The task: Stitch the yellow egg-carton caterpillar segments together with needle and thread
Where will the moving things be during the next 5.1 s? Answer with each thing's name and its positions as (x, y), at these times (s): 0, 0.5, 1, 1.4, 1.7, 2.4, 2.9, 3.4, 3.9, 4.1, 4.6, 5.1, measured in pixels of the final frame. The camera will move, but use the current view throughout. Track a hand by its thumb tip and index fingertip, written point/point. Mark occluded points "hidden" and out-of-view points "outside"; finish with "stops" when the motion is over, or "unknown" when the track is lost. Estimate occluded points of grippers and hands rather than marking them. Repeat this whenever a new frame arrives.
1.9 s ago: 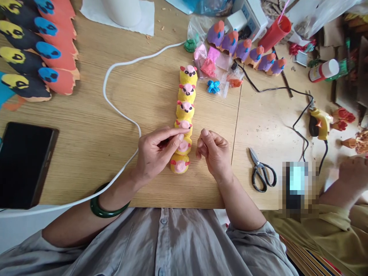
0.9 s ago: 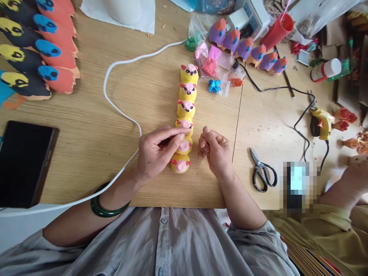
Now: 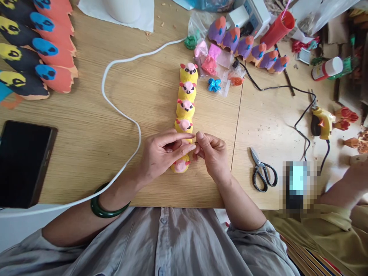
left hand: (194, 144)/(195, 138) (190, 140)/(192, 140) (189, 136)/(192, 133) (188, 138)/(191, 139) (187, 136)/(193, 134) (188, 138)/(192, 138) (188, 138)/(193, 135) (187, 137)/(191, 135) (187, 137)/(191, 137) (188, 137)/(191, 138) (188, 137)/(191, 138) (190, 139)/(192, 137)
right hand: (197, 131)/(196, 152) (207, 126)/(193, 149) (194, 133)/(195, 144) (193, 133)/(193, 145) (194, 133)/(194, 144) (192, 135)/(192, 144) (192, 136)/(192, 143) (194, 134)/(192, 144) (191, 136)/(192, 144) (191, 136)/(192, 143) (190, 135)/(192, 143) (192, 134)/(194, 141)

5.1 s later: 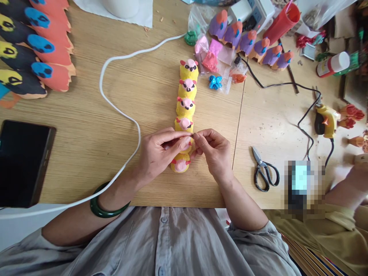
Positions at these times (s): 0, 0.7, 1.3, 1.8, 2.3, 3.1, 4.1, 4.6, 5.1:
left hand: (190, 138)/(192, 136) (189, 139)/(194, 137) (186, 136)/(189, 137) (189, 137)/(192, 138) (189, 140)/(193, 135) (187, 137)/(191, 138) (190, 139)/(193, 140) (185, 133)/(190, 131) (185, 132)/(189, 132)
right hand: (192, 133)/(195, 140) (192, 133)/(195, 141) (198, 129)/(195, 139) (192, 134)/(195, 138) (193, 133)/(195, 139) (189, 138)/(189, 134) (196, 130)/(195, 146) (199, 129)/(198, 140) (199, 128)/(199, 142)

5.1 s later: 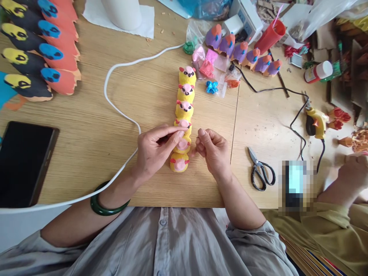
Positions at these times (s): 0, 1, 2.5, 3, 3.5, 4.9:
left hand: (183, 132)/(187, 132) (192, 142)/(193, 140) (186, 135)/(189, 137) (186, 133)/(187, 140) (185, 135)/(188, 136) (186, 136)/(186, 144)
right hand: (197, 127)/(198, 142) (191, 132)/(196, 150) (194, 129)/(193, 137) (191, 133)/(193, 140) (194, 130)/(193, 135) (190, 132)/(193, 139)

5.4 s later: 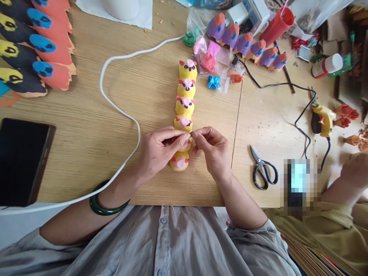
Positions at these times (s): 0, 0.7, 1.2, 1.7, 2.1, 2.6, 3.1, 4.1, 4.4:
left hand: (189, 135)/(190, 138) (191, 136)/(190, 139) (190, 137)/(190, 140) (188, 132)/(189, 138) (188, 135)/(188, 137) (183, 126)/(180, 130) (179, 125)/(176, 129) (174, 117)/(171, 123) (180, 121)/(172, 124)
right hand: (190, 132)/(193, 137) (192, 131)/(193, 138) (192, 130)/(193, 136) (192, 129)/(193, 137) (192, 128)/(192, 135) (198, 123)/(195, 131) stops

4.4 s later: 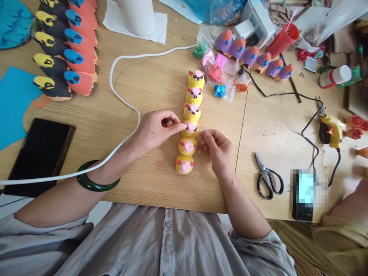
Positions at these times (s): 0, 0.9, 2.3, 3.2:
left hand: (186, 126)/(178, 129) (190, 139)/(189, 112) (195, 141)/(192, 145) (195, 139)/(190, 148)
right hand: (202, 129)/(200, 136) (198, 143)/(190, 134) (196, 143)/(194, 143) (193, 144)/(192, 144)

